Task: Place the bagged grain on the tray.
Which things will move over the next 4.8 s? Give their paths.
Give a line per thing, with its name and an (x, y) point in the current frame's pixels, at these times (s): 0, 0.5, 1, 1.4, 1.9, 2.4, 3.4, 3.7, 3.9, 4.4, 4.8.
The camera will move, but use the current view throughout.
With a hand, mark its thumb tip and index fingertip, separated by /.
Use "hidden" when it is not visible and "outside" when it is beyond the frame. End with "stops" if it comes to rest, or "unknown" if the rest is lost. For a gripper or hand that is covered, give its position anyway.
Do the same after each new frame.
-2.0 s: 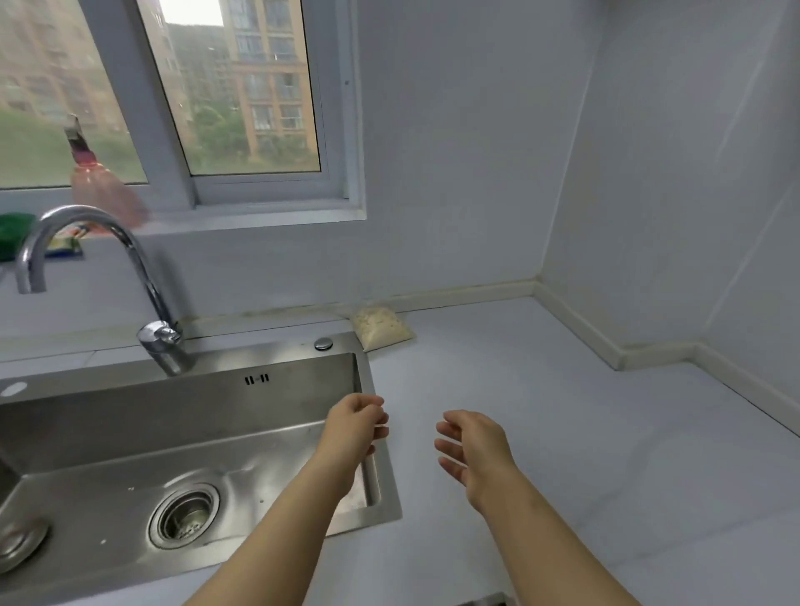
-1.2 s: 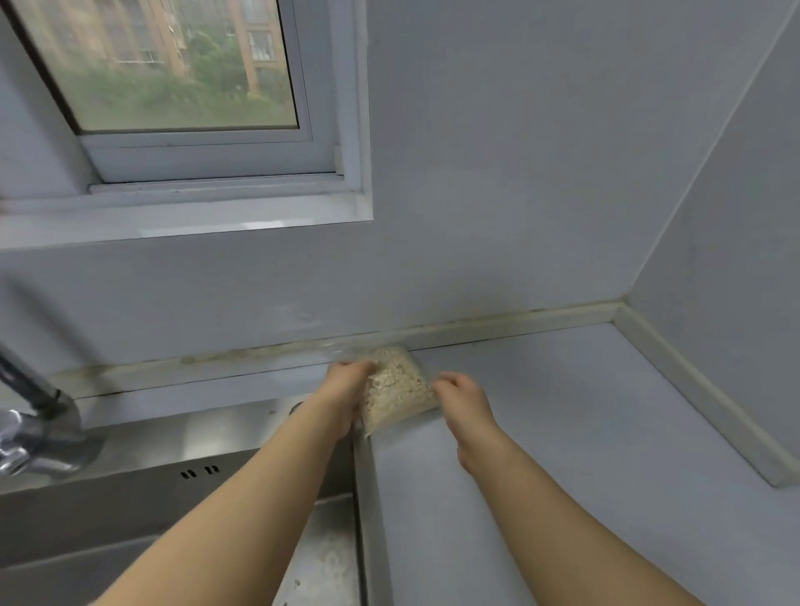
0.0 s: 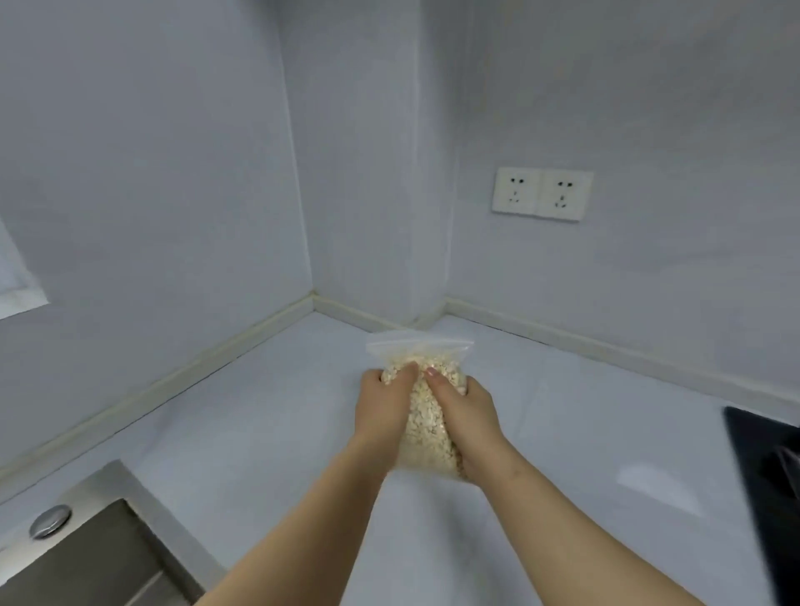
clear zip bag of oats: (424, 410) outside hidden hidden hidden hidden hidden hidden hidden hidden hidden
left hand: (412, 363)/(400, 372) outside unknown
right hand: (424, 369)/(426, 378) outside unknown

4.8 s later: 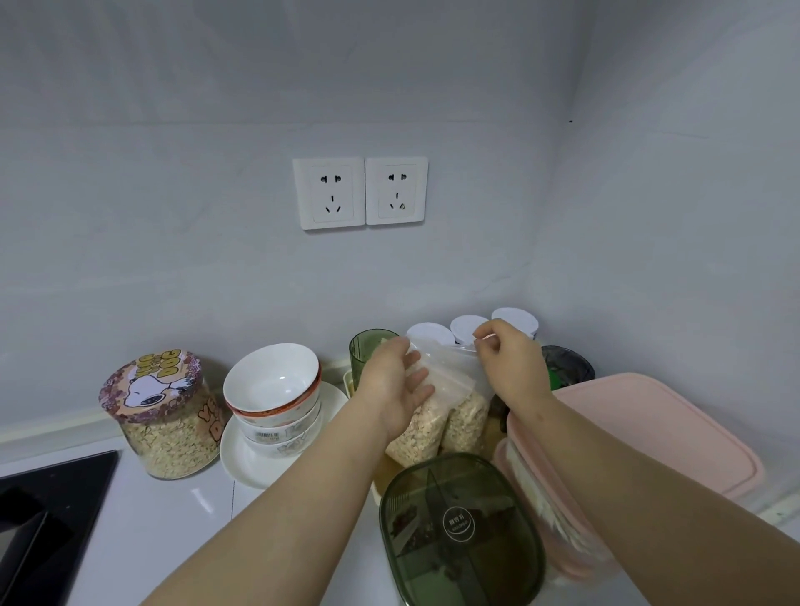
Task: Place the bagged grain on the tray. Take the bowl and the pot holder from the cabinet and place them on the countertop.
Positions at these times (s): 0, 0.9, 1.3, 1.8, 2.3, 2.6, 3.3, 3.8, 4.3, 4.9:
clear zip bag of oats: (466, 412) (468, 412) (469, 412) (479, 376) (479, 376) (479, 376) hidden hidden hidden hidden
second clear zip bag of oats: (422, 422) (422, 419) (415, 410) stops
left hand: (408, 340)/(415, 341) (403, 348)/(407, 357) (392, 339)/(397, 326) (245, 482)/(263, 464) outside unknown
right hand: (482, 339)/(475, 334) (482, 347)/(475, 353) (469, 329)/(468, 315) (367, 475)/(369, 448) outside unknown

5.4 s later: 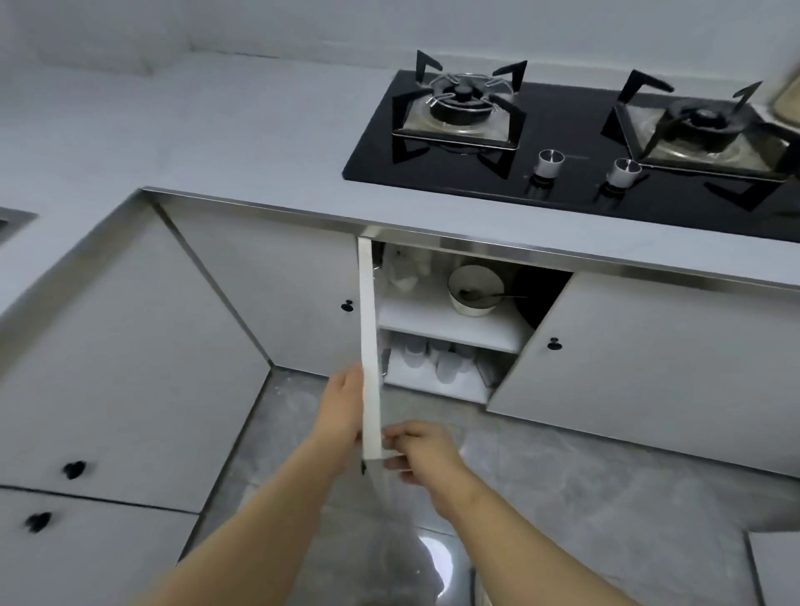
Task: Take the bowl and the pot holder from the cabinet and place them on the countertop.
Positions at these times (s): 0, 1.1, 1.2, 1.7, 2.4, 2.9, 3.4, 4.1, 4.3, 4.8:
white cabinet door with black knob (left-hinged): (370, 369) (323, 354) stops
white cabinet door with black knob (right-hinged): (650, 362) (650, 362) (650, 362) (648, 363) (723, 435) (795, 482) (735, 484) stops
white bowl with metal spoon: (475, 290) (475, 290) (475, 290) (475, 290) (475, 290) (475, 290) (475, 290) (475, 290) (479, 289) (524, 302)
left hand: (370, 366)/(376, 381) (520, 300)/(533, 297) (546, 297)/(548, 288) (590, 314)/(570, 292) (716, 519)/(756, 511) (789, 534)/outside (541, 345)/(556, 347) (476, 303)/(468, 307) (473, 304)/(465, 303) (494, 332)/(492, 321)
right hand: (397, 445)/(376, 436) (554, 323)/(549, 320) (589, 314)/(586, 312) (621, 342)/(614, 341) (798, 491)/(785, 474) outside (619, 370)/(608, 368) (535, 346)/(534, 346) (529, 350)/(527, 350) (534, 317)/(538, 316)

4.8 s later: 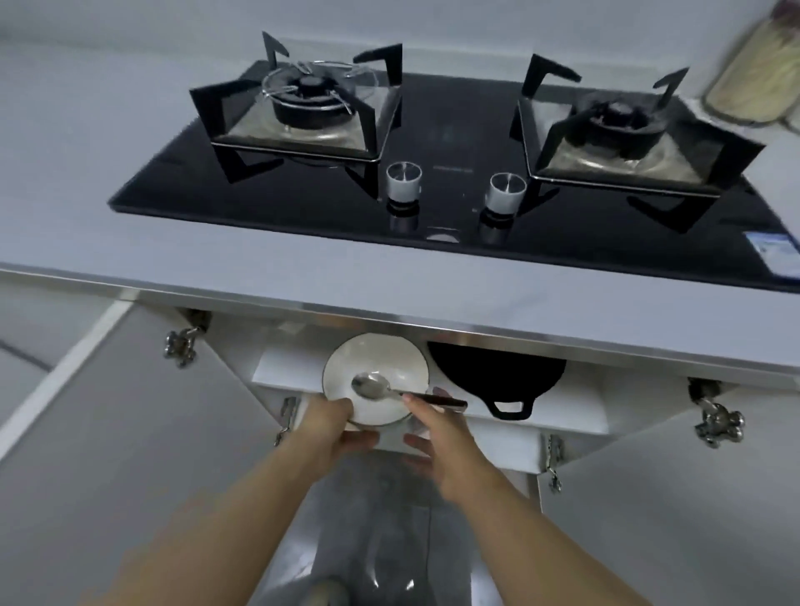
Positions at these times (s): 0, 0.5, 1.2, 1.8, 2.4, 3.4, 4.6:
white bowl with metal spoon: (375, 379) (247, 395) outside outside outside outside outside
left hand: (352, 413)/(355, 393) (204, 454)/(217, 433) outside outside outside outside (348, 492)/(362, 499)
right hand: (398, 395)/(412, 387) (337, 392)/(331, 361) outside outside outside outside (469, 567)/(458, 573)

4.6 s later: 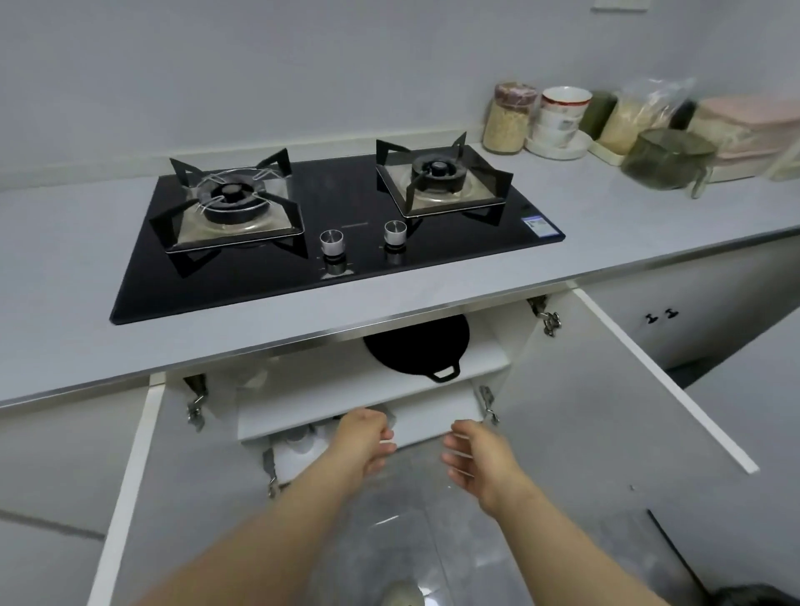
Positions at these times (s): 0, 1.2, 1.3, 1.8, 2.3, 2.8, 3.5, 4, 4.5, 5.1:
round black griddle plate with handles: (418, 346) (418, 346) (418, 346) (420, 355) (434, 372) (413, 439) (345, 526) (149, 417) outside (30, 266)
left hand: (380, 422)/(390, 418) (452, 378)/(451, 386) (447, 375)/(446, 382) (439, 386)/(441, 389) (441, 412)/(438, 399) (409, 495)/(413, 479) outside outside outside outside
right hand: (453, 426)/(449, 429) (491, 410)/(494, 405) (488, 410)/(488, 408) (487, 420)/(489, 416) (473, 409)/(474, 420) (455, 469)/(451, 475) (426, 587)/(431, 594) (221, 482)/(233, 506) (3, 348)/outside (52, 287)/(56, 290)

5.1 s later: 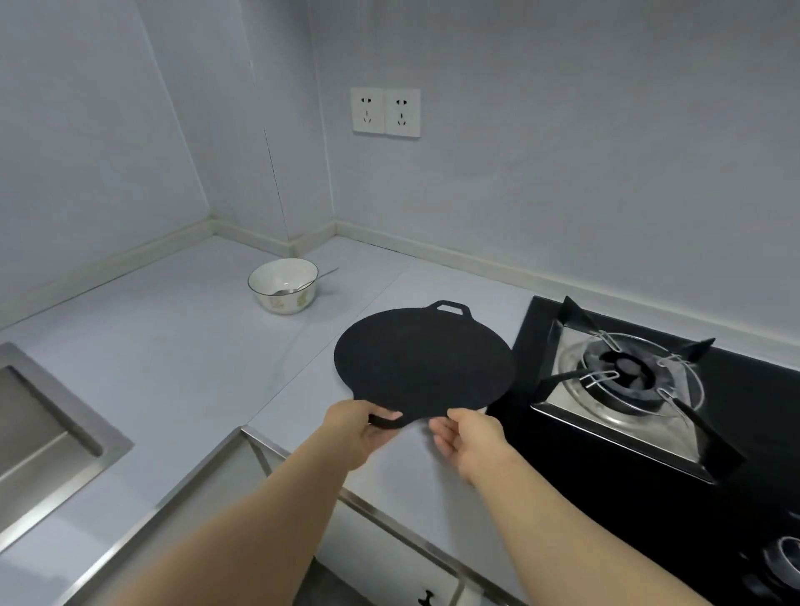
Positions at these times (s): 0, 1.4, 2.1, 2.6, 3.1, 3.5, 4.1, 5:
left hand: (396, 428)/(394, 409) outside outside outside outside outside unknown
right hand: (444, 415)/(440, 411) outside outside outside outside outside unknown

